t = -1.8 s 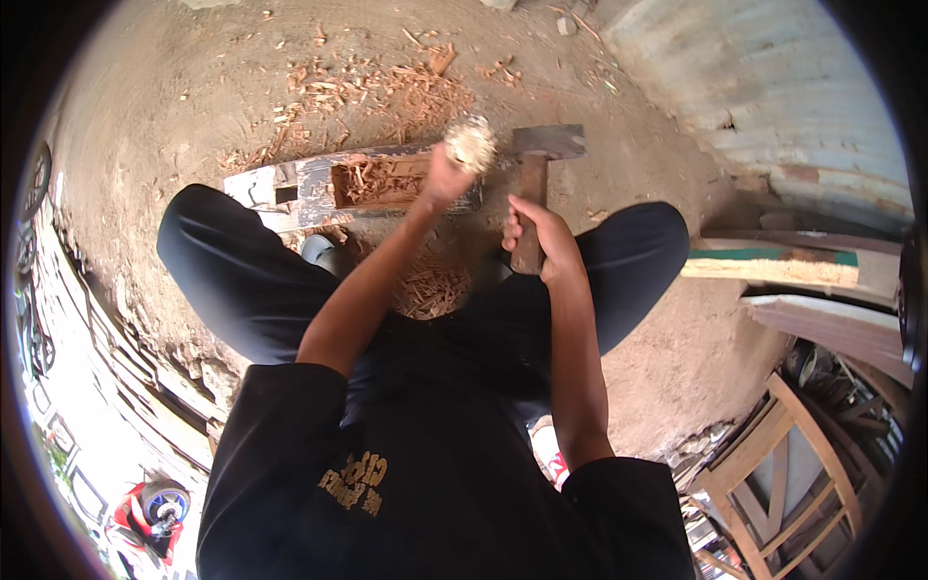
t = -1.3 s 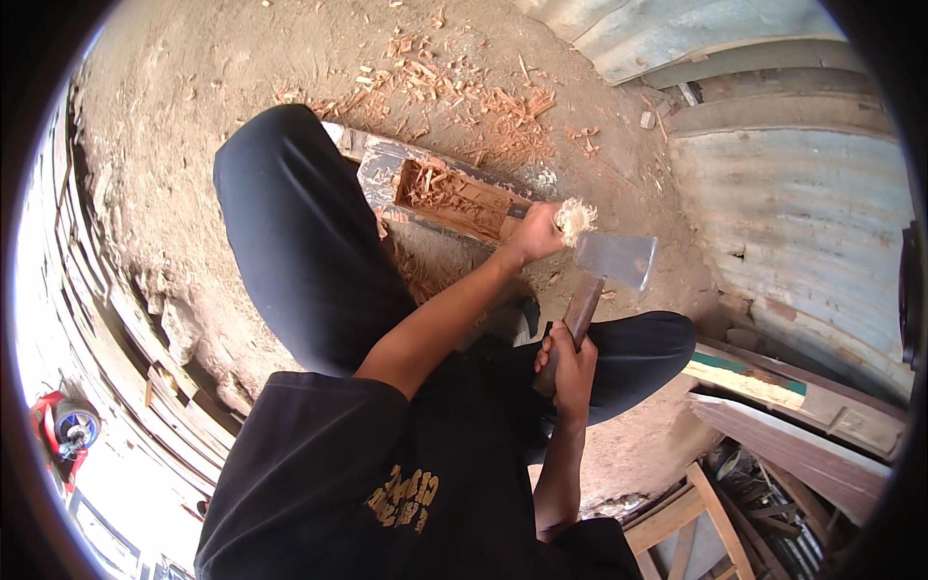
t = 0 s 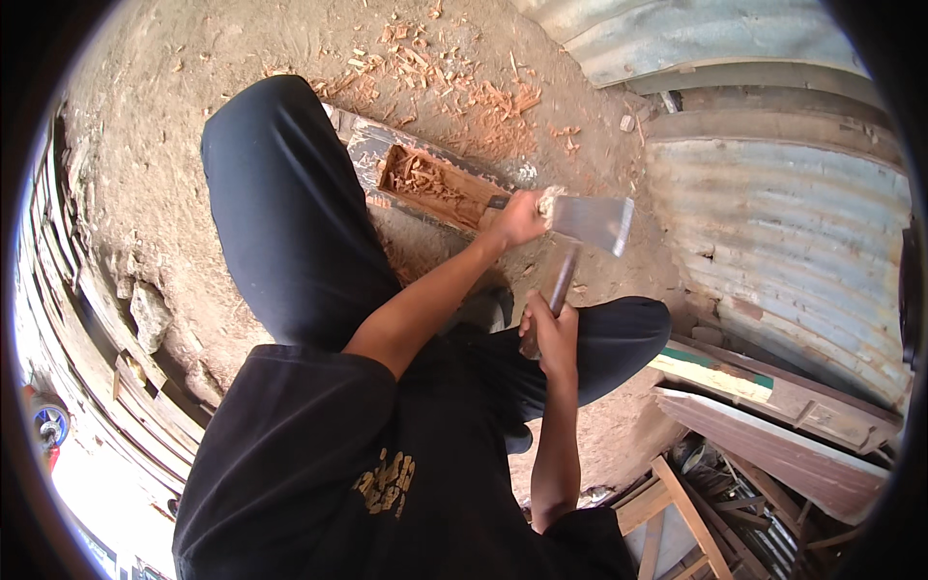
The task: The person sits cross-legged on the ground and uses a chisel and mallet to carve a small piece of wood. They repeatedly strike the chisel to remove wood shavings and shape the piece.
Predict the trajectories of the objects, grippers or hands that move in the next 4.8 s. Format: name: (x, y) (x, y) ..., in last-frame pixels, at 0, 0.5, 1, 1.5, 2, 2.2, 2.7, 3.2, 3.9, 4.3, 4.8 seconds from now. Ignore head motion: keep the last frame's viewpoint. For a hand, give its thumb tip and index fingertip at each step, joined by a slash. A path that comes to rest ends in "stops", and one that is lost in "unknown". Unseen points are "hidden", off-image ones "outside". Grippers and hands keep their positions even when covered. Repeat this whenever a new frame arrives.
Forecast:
hatchet with wooden handle: (567, 264) (811, 363) (680, 273) (569, 254) (834, 373) (563, 260) (850, 397) (748, 287) (667, 259) (684, 321) (831, 370)
left hand: (560, 218)/(559, 204) (558, 220)/(555, 204) (557, 219)/(559, 205) (561, 221)/(555, 206) (559, 216)/(552, 201) (562, 223)/(557, 204) (556, 210)/(548, 197) (554, 218)/(547, 203) (550, 222)/(550, 209) (543, 217)/(542, 205) (542, 212)/(535, 200)
right hand: (543, 297)/(543, 303) (787, 331)/(768, 331) (642, 295)/(629, 298) (529, 269)/(525, 282) (838, 328)/(819, 327) (518, 289)/(519, 292) (863, 362)/(842, 376) (701, 293)/(689, 306) (627, 280)/(620, 289) (629, 288)/(619, 294) (821, 345)/(809, 350)

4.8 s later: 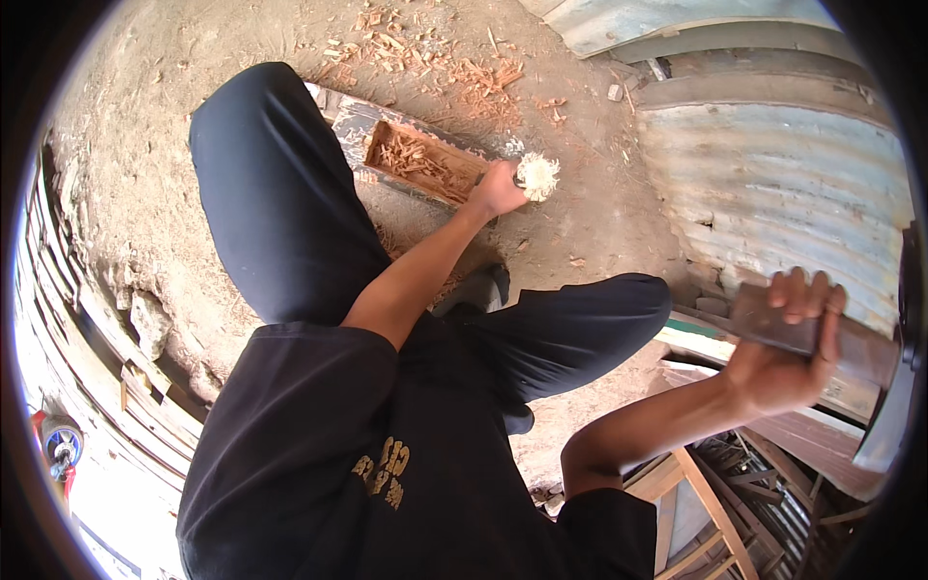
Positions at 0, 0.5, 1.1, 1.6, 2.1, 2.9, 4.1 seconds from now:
chisel with frayed wooden handle: (515, 178) (518, 179) (447, 148) (438, 161) (395, 73) (483, 137) (520, 178)
hatchet with wooden handle: (841, 342) (590, 233) (681, 223) (674, 234) (675, 239) (670, 240) (602, 247)
left hand: (533, 186)/(526, 175) (540, 188)/(538, 172) (448, 155)/(444, 143) (437, 172)/(439, 154) (429, 62)/(416, 75) (514, 129)/(502, 124) (550, 189)/(545, 171)
right hand: (829, 314)/(817, 320) (558, 256)/(553, 270) (663, 221)/(656, 230) (668, 229)/(660, 235) (671, 233)/(664, 238) (670, 236)/(663, 241) (583, 233)/(575, 245)

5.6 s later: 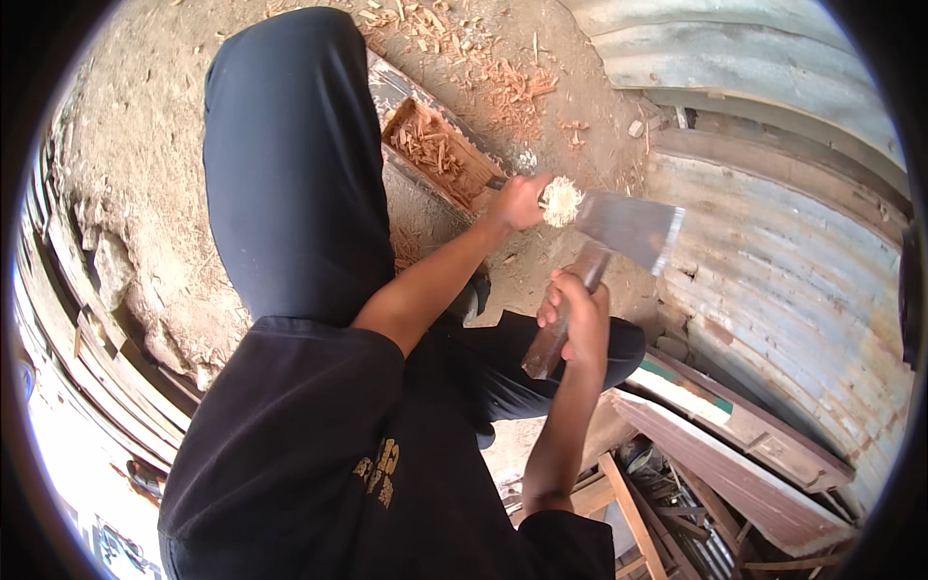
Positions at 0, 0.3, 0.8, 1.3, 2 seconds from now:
hatchet with wooden handle: (590, 268) (788, 375) (719, 323) (594, 271) (649, 280)
left hand: (555, 211)/(549, 189) (556, 205)/(549, 186) (550, 208)/(547, 188) (552, 205)/(551, 182) (554, 195)/(549, 171)
right hand: (560, 271)/(558, 290) (798, 349)/(781, 355) (697, 309)/(682, 316) (565, 289)/(560, 284) (620, 274)/(618, 281)

